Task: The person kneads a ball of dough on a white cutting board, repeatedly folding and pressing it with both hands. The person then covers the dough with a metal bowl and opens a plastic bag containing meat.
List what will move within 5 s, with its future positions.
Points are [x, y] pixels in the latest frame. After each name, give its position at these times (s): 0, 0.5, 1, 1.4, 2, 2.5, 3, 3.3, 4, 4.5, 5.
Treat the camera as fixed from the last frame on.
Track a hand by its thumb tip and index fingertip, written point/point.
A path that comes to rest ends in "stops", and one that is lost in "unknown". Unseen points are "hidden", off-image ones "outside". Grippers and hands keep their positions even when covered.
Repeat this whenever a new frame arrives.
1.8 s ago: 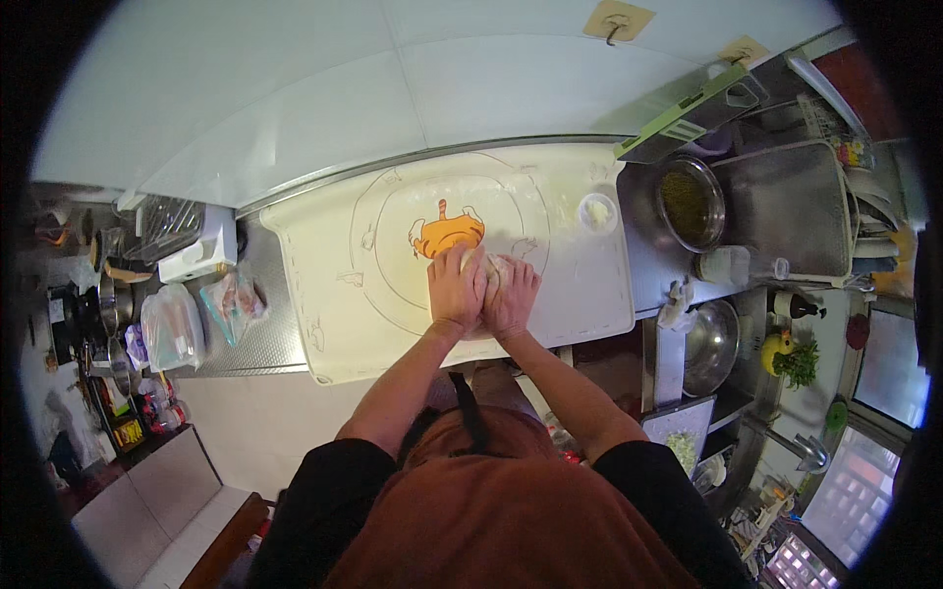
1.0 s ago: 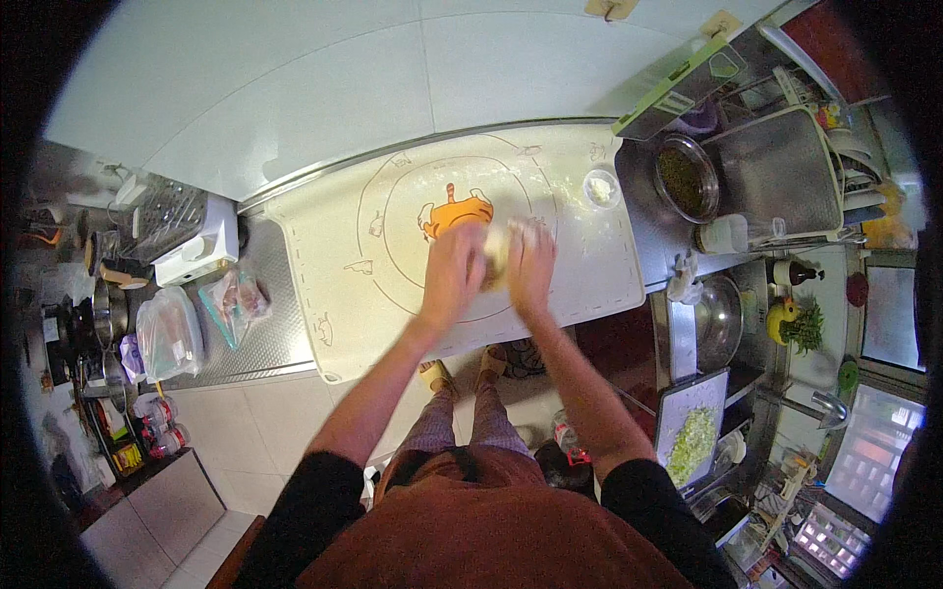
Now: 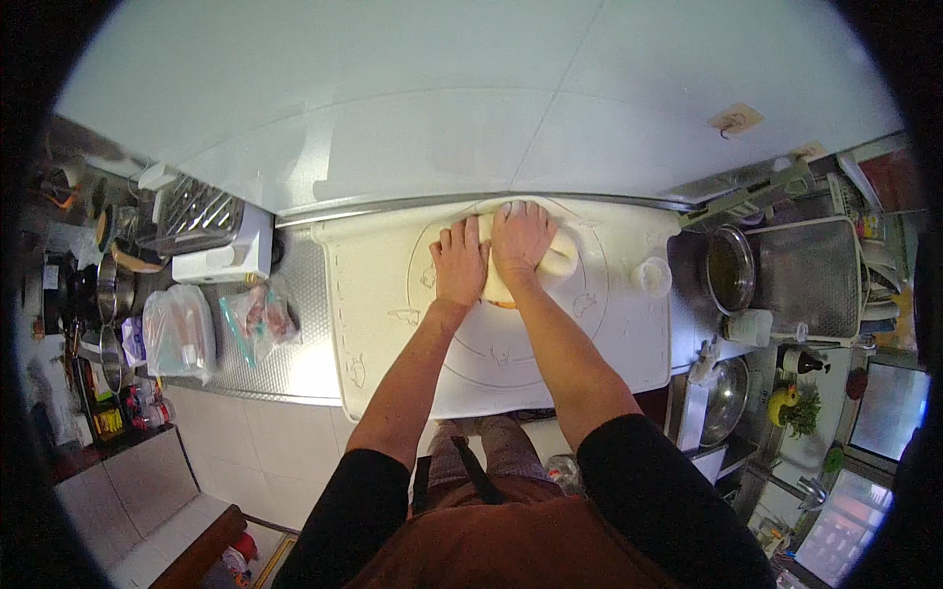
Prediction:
ball of pale dough: [516, 255] [551, 319] [551, 256] [557, 252] [548, 295] [560, 260] [536, 329] [517, 315] [514, 267] [503, 341] [492, 287]
left hand: [485, 248]/[470, 218] [542, 345]/[541, 313] [566, 232]/[551, 210] [569, 231]/[560, 212] [505, 298]/[508, 279] [573, 296]/[533, 277] [513, 315]/[505, 289] [506, 313]/[501, 287] [494, 220]/[491, 219] [468, 366]/[471, 350] [455, 289]/[456, 270]
right hand: [507, 208]/[515, 213] [559, 342]/[564, 337] [572, 239]/[581, 236] [579, 215]/[582, 212] [573, 275]/[581, 261] [582, 222]/[587, 218] [541, 309]/[546, 295] [511, 320]/[521, 298] [518, 222]/[524, 222] [509, 335]/[514, 309] [497, 256]/[502, 239]

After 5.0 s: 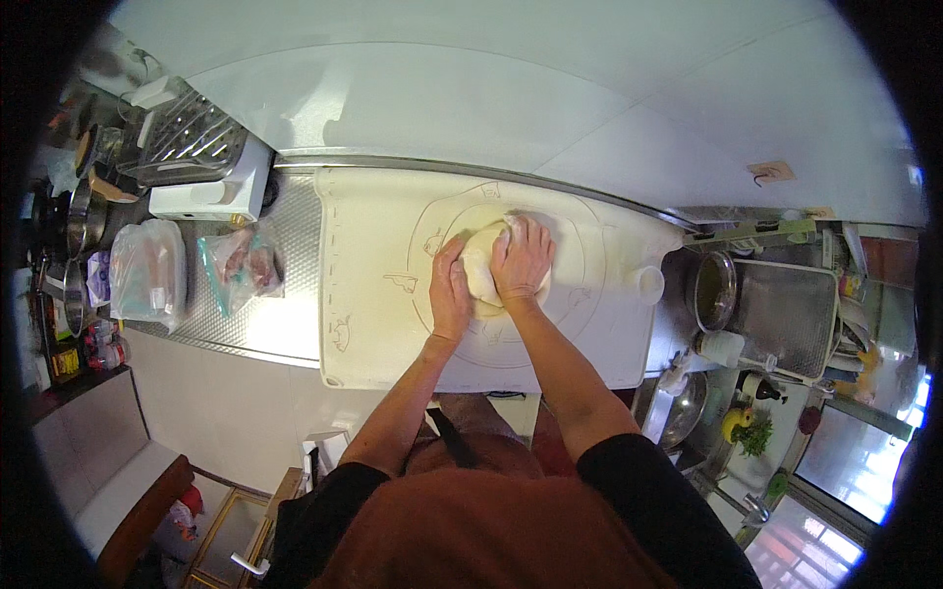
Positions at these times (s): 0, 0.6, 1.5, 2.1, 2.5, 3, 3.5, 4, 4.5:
ball of pale dough: [494, 265] [495, 282] [448, 268] [547, 334] [557, 356] [562, 311] [563, 344] [542, 319] [578, 284]
left hand: [457, 262]/[460, 242] [469, 288]/[456, 264] [430, 227]/[421, 220] [534, 309]/[530, 308] [554, 347]/[569, 330] [570, 268]/[559, 263] [538, 343]/[546, 335] [501, 308]/[509, 300] [575, 288]/[564, 262]
right hand: [503, 235]/[510, 219] [486, 246]/[495, 234] [458, 232]/[475, 232] [565, 321]/[571, 316] [565, 354]/[585, 342] [591, 284]/[595, 289] [594, 313]/[591, 308] [561, 299]/[575, 285] [572, 245]/[580, 244]

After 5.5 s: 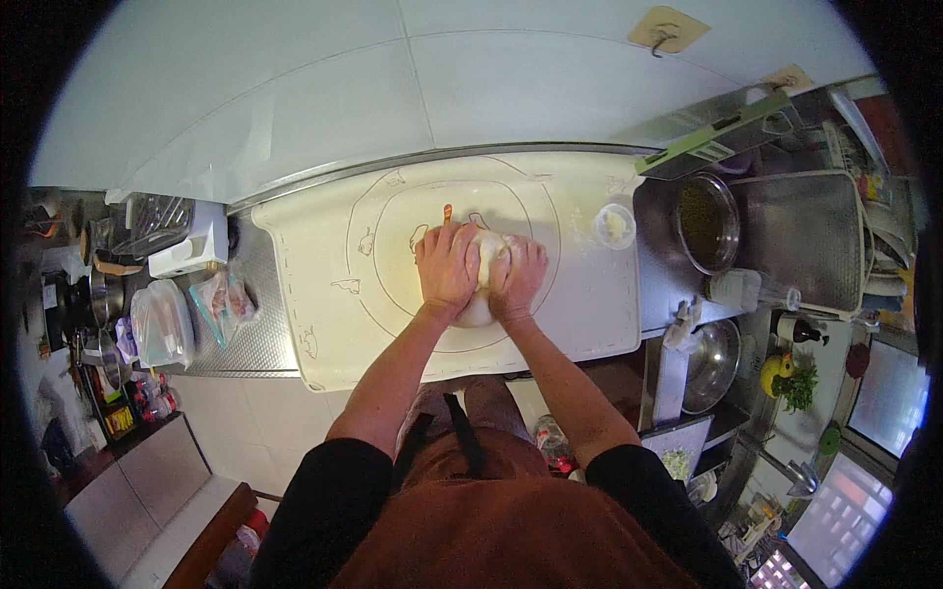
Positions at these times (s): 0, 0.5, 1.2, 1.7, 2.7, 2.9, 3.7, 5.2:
ball of pale dough: [482, 274] [488, 268] [469, 265] [500, 241] [479, 256] [485, 237] [475, 274] [460, 273]
left hand: [475, 245]/[472, 227] [462, 237]/[471, 226] [430, 247]/[441, 236] [487, 268]/[467, 244] [475, 201]/[468, 199] [480, 189]/[467, 188] [431, 258]/[437, 247] [445, 228]/[440, 225]
right hand: [498, 253]/[504, 242] [514, 228]/[510, 222] [502, 239]/[516, 224] [498, 194]/[511, 184] [502, 230]/[507, 232] [507, 209]/[509, 219] [511, 250]/[519, 231] [465, 246]/[469, 231]

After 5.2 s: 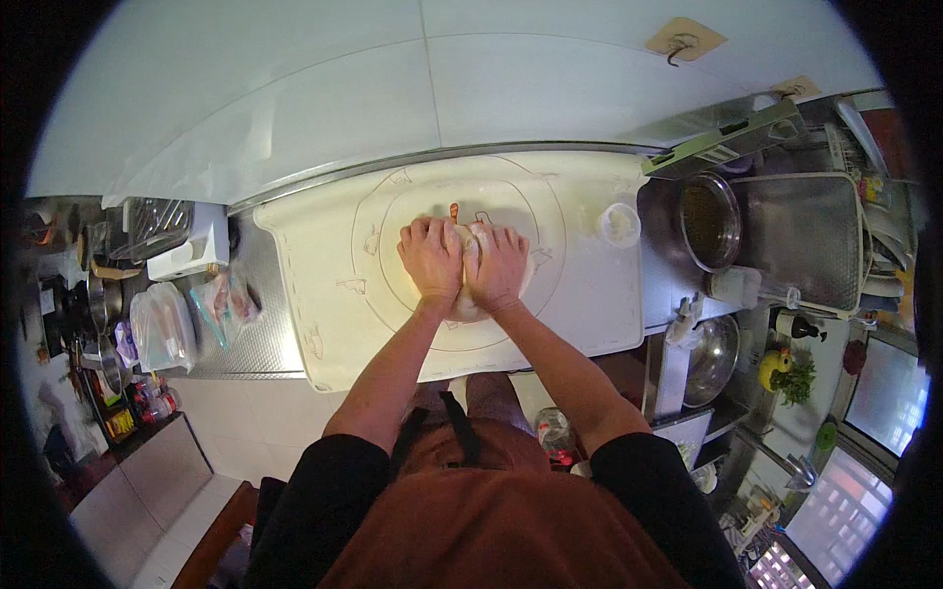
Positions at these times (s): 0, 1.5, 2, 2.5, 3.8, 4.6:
ball of pale dough: [466, 271] [500, 230] [479, 304] [459, 305] [496, 305] [500, 237]
left hand: [450, 226]/[445, 223] [480, 240]/[464, 219] [442, 298]/[440, 274] [421, 312]/[426, 291] [503, 317]/[499, 289] [511, 205]/[498, 194]
right hand: [471, 245]/[475, 229] [515, 190]/[525, 186] [490, 270]/[489, 257] [601, 196]/[603, 199] [503, 310]/[520, 298] [519, 210]/[526, 219]

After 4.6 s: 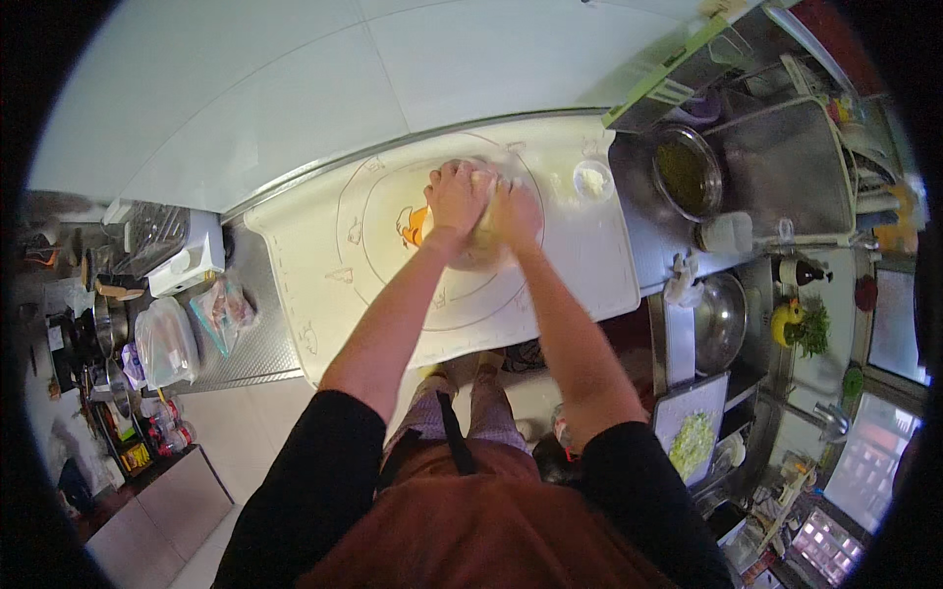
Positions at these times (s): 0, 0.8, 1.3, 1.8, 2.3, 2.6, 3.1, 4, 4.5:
ball of pale dough: [480, 218] [470, 249] [492, 224] [455, 304] [451, 241] [452, 223] [454, 279] [473, 236] [448, 271]
left hand: [484, 183]/[472, 176] [432, 227]/[440, 216] [482, 242]/[451, 221] [449, 298]/[442, 274] [428, 194]/[425, 194] [422, 179]/[421, 181] [406, 283]/[411, 273] [441, 252]/[429, 236] [435, 262]/[428, 241]
right hand: [496, 189]/[505, 199] [490, 222]/[501, 203] [484, 195]/[495, 178] [461, 295]/[463, 274] [466, 197]/[472, 193] [456, 178]/[466, 180] [474, 259]/[477, 235] [462, 192]/[469, 190] [457, 261]/[455, 240]

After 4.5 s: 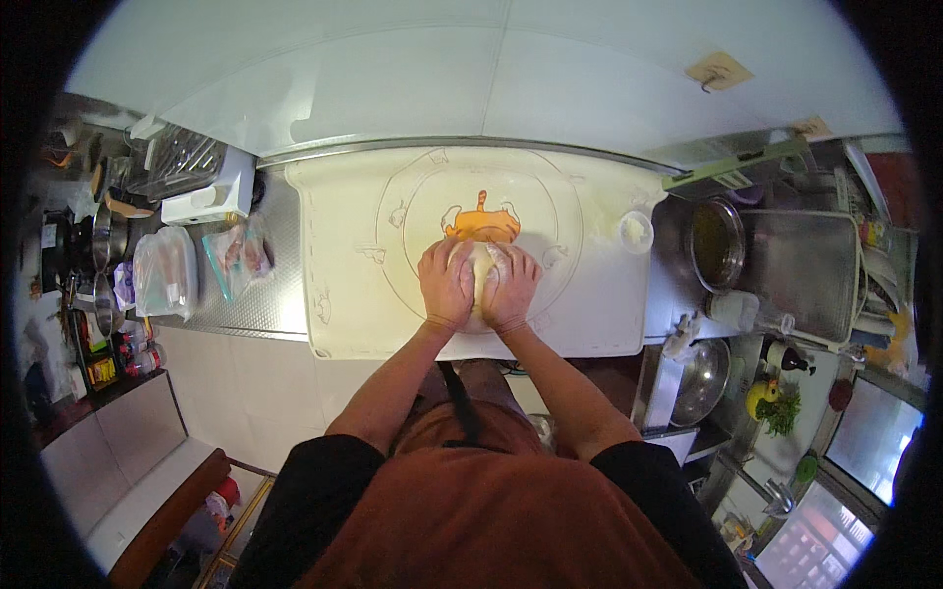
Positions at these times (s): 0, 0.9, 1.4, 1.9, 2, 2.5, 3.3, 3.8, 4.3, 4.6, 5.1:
ball of pale dough: [479, 277] [475, 296] [488, 249] [509, 239] [495, 271] [484, 306] [469, 324] [474, 318] [473, 283] [471, 257] [478, 311]
left hand: [469, 265]/[468, 243] [432, 281]/[452, 281] [447, 230]/[460, 224] [479, 261]/[470, 244] [458, 268]/[458, 249] [471, 312]/[476, 289] [472, 369]/[479, 346] [461, 344]/[457, 316] [470, 262]/[469, 242] [464, 211]/[457, 205] [446, 316]/[453, 303]
right hand: [490, 270]/[493, 249] [498, 262]/[511, 249] [517, 229]/[532, 218] [502, 208]/[507, 200] [492, 238]/[490, 228] [624, 223]/[630, 223] [601, 221]/[591, 214] [484, 287]/[491, 262] [483, 261]/[494, 248] [486, 210]/[498, 213] [497, 275]/[503, 262]

